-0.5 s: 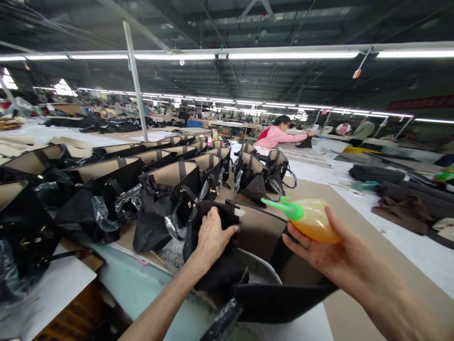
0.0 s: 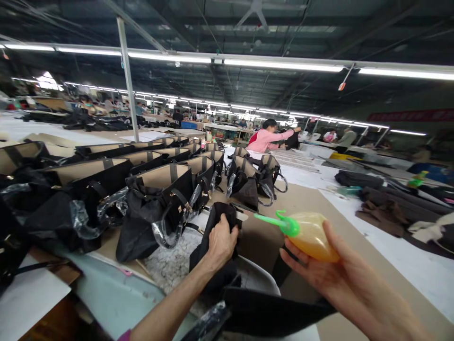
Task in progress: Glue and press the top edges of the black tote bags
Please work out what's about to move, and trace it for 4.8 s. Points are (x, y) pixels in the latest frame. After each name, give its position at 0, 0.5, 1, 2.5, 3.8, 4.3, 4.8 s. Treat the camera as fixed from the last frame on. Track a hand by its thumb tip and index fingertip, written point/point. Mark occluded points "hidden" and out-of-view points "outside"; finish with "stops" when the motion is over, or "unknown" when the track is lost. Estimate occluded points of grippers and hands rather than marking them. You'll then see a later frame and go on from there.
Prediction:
black tote bag with tan interior: (259, 275) (265, 270) (266, 273) (268, 284) (266, 280) (268, 279) (271, 279)
glue squeeze bottle with green nozzle: (312, 236) (341, 244) outside (452, 294) (416, 338) outside outside
left hand: (234, 226)/(226, 219) (229, 212)/(234, 212) (289, 194)/(280, 202) (304, 232)/(295, 233) (304, 236)/(293, 237) (304, 238)/(294, 239) (306, 241)/(295, 243)
right hand: (316, 224)/(305, 221) (349, 235)/(325, 226) outside (449, 301)/outside outside/(417, 319) outside outside

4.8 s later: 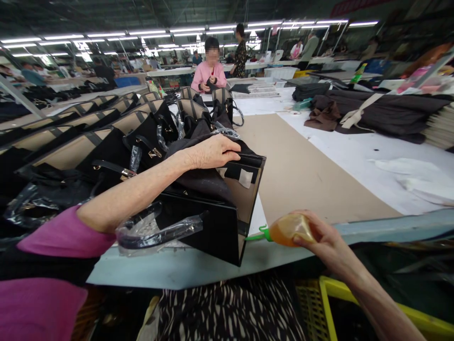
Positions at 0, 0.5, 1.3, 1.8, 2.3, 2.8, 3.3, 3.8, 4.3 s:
black tote bag with tan interior: (209, 201) (189, 169) (198, 199) (196, 210) (194, 219) (191, 222) (192, 221) stops
glue squeeze bottle with green nozzle: (291, 230) (311, 214) (280, 195) (274, 207) (274, 210) (274, 215) (271, 229) (272, 252) (278, 257)
left hand: (237, 158)/(228, 164) (225, 122)/(218, 130) (221, 173)/(224, 163) (220, 184)/(224, 171) (206, 203)/(223, 186) (206, 206)/(222, 190) (209, 206)/(223, 190) (211, 205)/(222, 190) (215, 206)/(223, 190)
right hand: (291, 235)/(290, 218) (317, 212)/(304, 204) (283, 195)/(285, 188) (275, 207)/(278, 199) (274, 209)/(276, 202) (275, 213)/(273, 208) (273, 227)/(269, 220) (275, 252)/(269, 238) (281, 252)/(275, 245)

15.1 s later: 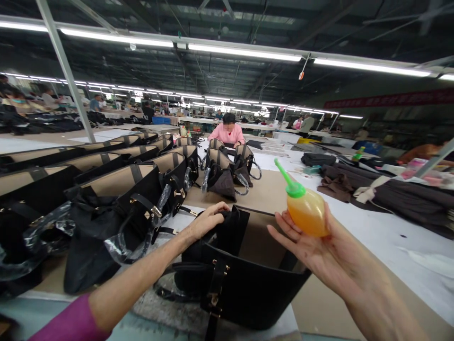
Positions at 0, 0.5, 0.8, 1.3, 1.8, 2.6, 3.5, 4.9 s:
black tote bag with tan interior: (245, 270) (243, 270) (243, 268) (254, 261) (232, 259) (240, 277) stops
glue squeeze bottle with green nozzle: (308, 211) (307, 212) (309, 214) (359, 249) (453, 323) (428, 288) (412, 300) outside
left hand: (224, 220)/(230, 217) (232, 230)/(226, 231) (232, 232)/(234, 232) (253, 202)/(250, 207) (269, 219)/(272, 221) (278, 235)/(279, 237) (279, 238)/(278, 236) (279, 242)/(278, 240)
right hand: (314, 208)/(293, 202) (313, 209)/(292, 203) (315, 210)/(296, 203) (366, 245)/(334, 230) outside/(428, 285) (429, 299)/(435, 272) (418, 312)/(417, 284) outside/(351, 334)

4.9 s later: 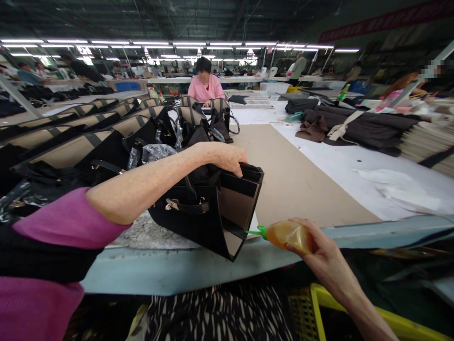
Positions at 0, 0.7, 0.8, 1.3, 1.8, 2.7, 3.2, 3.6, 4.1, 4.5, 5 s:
black tote bag with tan interior: (207, 208) (200, 192) (201, 193) (201, 202) (200, 209) (193, 222) stops
glue squeeze bottle with green nozzle: (289, 237) (283, 209) (281, 207) (283, 203) (280, 220) (280, 228) (280, 237) (276, 247) (277, 262) (279, 262) (281, 265)
left hand: (238, 175)/(239, 175) (220, 170)/(224, 175) (218, 175)/(226, 179) (219, 183)/(228, 187) (216, 195)/(229, 194) (209, 213)/(222, 196) (210, 215)/(222, 198) stops
right hand: (287, 241)/(288, 223) (285, 209)/(287, 204) (283, 208)/(286, 203) (284, 204)/(288, 199) (280, 219)/(282, 213) (283, 226)/(281, 220) (281, 235)/(278, 229) (278, 243)/(274, 237) (281, 260)/(276, 250) (281, 261)/(278, 251) (284, 262)/(277, 255)

